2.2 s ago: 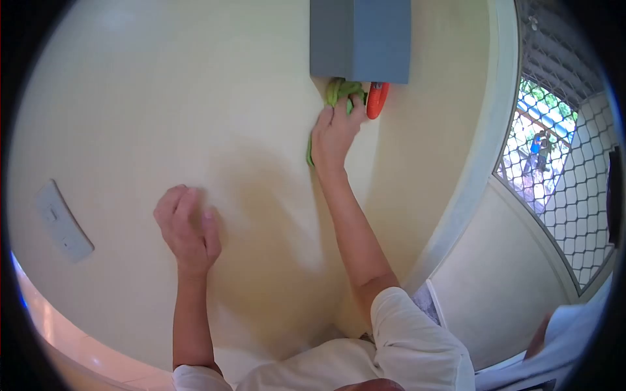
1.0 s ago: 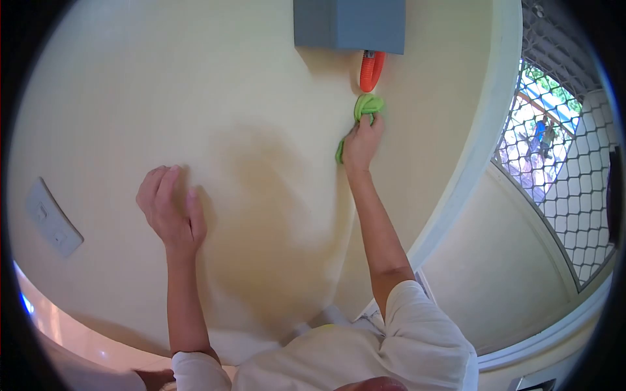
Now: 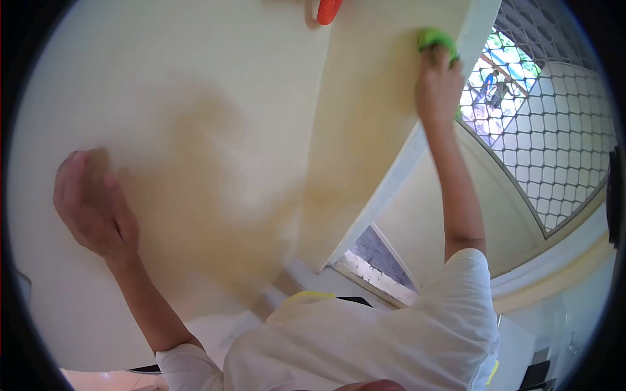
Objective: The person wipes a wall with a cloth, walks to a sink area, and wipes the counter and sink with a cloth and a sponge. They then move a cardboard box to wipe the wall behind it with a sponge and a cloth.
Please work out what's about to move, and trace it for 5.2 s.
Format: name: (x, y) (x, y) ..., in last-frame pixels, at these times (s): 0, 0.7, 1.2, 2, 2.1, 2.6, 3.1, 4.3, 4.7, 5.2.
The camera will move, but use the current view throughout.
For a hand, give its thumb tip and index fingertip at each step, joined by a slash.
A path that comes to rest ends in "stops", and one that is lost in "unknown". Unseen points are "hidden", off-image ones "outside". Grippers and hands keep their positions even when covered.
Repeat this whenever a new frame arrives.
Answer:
green cloth: (437, 45) (276, 104) (266, 203) (195, 131) (158, 32) (137, 214) (94, 296) (140, 384) (134, 365) (134, 316)
left hand: (103, 169)/(82, 148) (103, 157)/(84, 141) (115, 150)/(92, 127) (112, 159)/(82, 129) (110, 174)/(74, 142) (253, 331)/(248, 322) outside outside outside outside
right hand: (429, 71)/(424, 51) (281, 90)/(291, 55) (273, 193)/(284, 173) (212, 146)/(187, 138) (180, 57)/(143, 41) (158, 240)/(130, 242) (119, 314)/(99, 325) (131, 380)/(126, 383) (120, 354)/(122, 352) (124, 310)/(127, 307)

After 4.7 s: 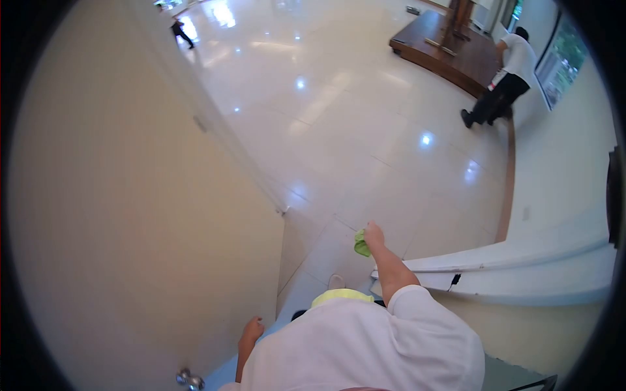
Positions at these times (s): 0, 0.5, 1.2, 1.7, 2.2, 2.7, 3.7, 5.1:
green cloth: (361, 243) (414, 232) (433, 144) (437, 101) (438, 132) hidden hidden hidden
left hand: (264, 324)/(262, 318) (272, 215)/(276, 211) (289, 122)/(290, 121) (236, 96)/(233, 91) (328, 78)/(327, 79) (362, 52)/(360, 54) (333, 63)/(331, 65) (400, 77)/(399, 80)
right hand: (371, 224)/(370, 224) (415, 216)/(418, 218) (409, 174)/(412, 178) (434, 89)/(434, 93) (442, 125)/(443, 129) (446, 115)/(447, 117) (376, 39)/(378, 41) (320, 48)/(319, 49)

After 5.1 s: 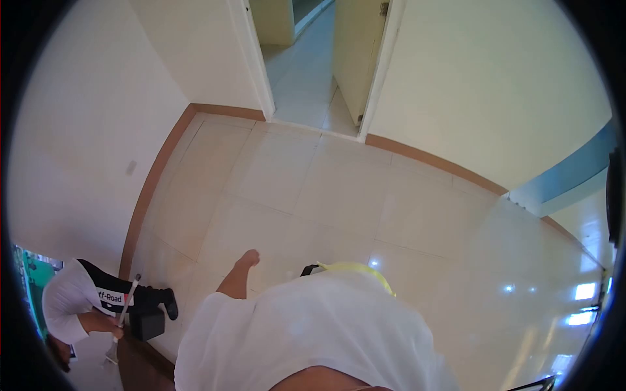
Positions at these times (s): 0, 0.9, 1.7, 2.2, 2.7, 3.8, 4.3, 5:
green cloth: hidden (393, 153) (312, 26) outside outside outside outside outside
left hand: (257, 260)/(258, 257) (264, 186)/(264, 184) (295, 24)/(295, 24) outside outside outside outside outside
right hand: (414, 301)/(414, 303) (394, 144)/(397, 147) (316, 21)/(314, 21) outside outside outside outside outside

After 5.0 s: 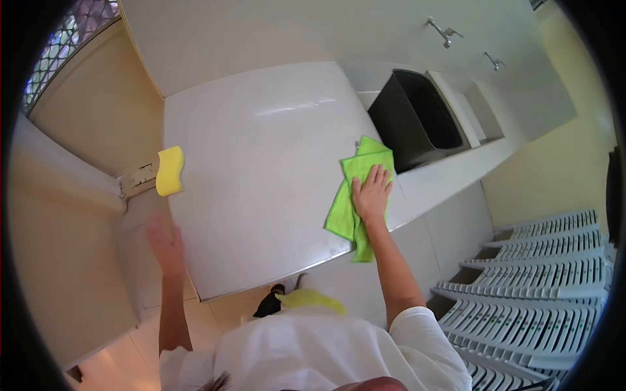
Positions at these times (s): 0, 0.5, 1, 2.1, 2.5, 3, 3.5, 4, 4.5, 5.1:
green cloth: (358, 195) (335, 113) (261, 101) (340, 153) (245, 172) (238, 289) (313, 223) (428, 193) (468, 173) (479, 160)
yellow sponge: (170, 171) (170, 173) (149, 142) (384, 126) (259, 128) (188, 255) (359, 216) (398, 207) (394, 199) (482, 161)
left hand: (174, 223)/(155, 209) (168, 174)/(159, 184) (147, 137)/(152, 135) (383, 130)/(372, 127) (256, 132)/(245, 127) (188, 259)/(179, 251) (365, 222)/(353, 211) (406, 211)/(392, 197) (401, 199)/(383, 192) (487, 159)/(481, 154)
right hand: (355, 179)/(375, 164) (332, 87)/(349, 82) (246, 79)/(263, 67) (336, 146)/(350, 134) (237, 159)/(251, 143) (192, 263)/(178, 253) (320, 244)/(318, 219) (430, 197)/(431, 180) (468, 170)/(469, 157) (483, 163)/(483, 153)

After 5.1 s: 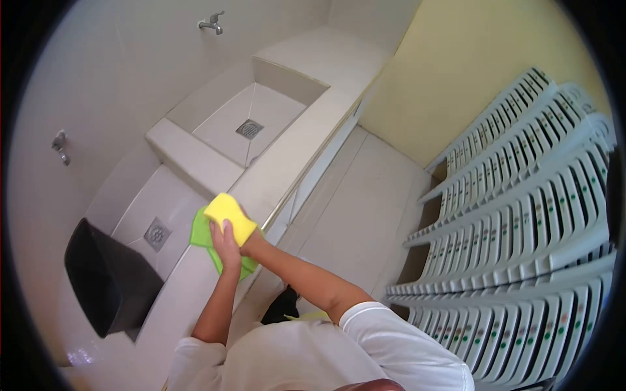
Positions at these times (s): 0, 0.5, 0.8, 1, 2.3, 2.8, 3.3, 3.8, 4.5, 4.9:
green cloth: (207, 239) (300, 128) hidden hidden hidden (298, 120) (218, 161) (184, 145) (227, 127) (227, 151)
yellow sponge: (231, 218) (323, 116) (354, 90) (359, 78) (311, 60) (258, 127) (241, 209) (229, 213) (231, 209) (226, 221)
left hand: (226, 218)/(221, 211) (320, 113)/(317, 111) (351, 85)/(346, 87) (357, 74)/(351, 76) (311, 59)/(306, 64) (257, 127)/(254, 130) (243, 209)/(232, 212) (234, 212)/(225, 215) (234, 210)/(219, 216) (231, 222)/(219, 225)
right hand: (221, 234)/(217, 210) (305, 129)/(310, 116) unknown

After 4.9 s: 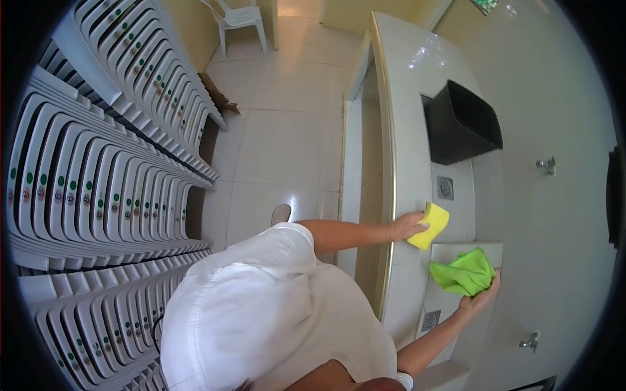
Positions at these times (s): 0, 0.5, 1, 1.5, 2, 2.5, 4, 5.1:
green cloth: (464, 273) (451, 205) (432, 185) (432, 182) (432, 184) (432, 184) (461, 185) hidden
yellow sponge: (428, 226) (272, 143) (194, 185) (226, 147) (218, 172) (229, 156) (244, 104) (285, 25)
left hand: (426, 228)/(430, 221) (270, 142)/(269, 143) (194, 179)/(194, 180) (225, 143)/(223, 145) (221, 167)/(218, 171) (231, 151)/(228, 156) (243, 100)/(243, 103) (280, 25)/(283, 27)
right hand: (497, 273)/(495, 265) (469, 194)/(481, 190) (431, 187)/(441, 180) (430, 185)/(439, 178) (432, 186)/(441, 180) (432, 187)/(440, 182) (464, 174)/(477, 176) (296, 24)/(299, 32)

